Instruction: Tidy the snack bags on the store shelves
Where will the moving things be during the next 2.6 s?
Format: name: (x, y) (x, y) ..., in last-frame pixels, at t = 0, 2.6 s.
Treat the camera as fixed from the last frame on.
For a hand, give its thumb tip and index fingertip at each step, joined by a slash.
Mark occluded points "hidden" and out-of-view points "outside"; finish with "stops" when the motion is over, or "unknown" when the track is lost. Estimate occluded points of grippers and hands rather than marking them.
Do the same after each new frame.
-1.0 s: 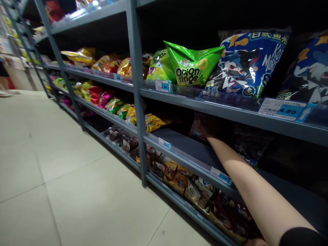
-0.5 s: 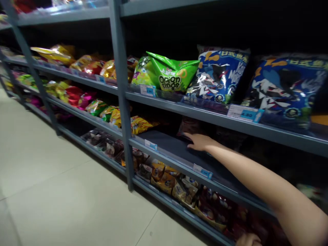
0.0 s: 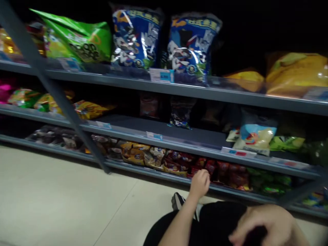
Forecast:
dark red chip bag: (238, 178) (258, 180)
left hand: (207, 177)/(210, 178) (239, 172)/(237, 165)

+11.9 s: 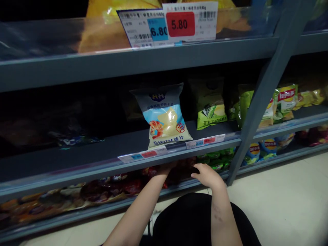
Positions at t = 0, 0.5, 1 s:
right hand: (193, 175)/(191, 168) (231, 160)/(230, 161) unknown

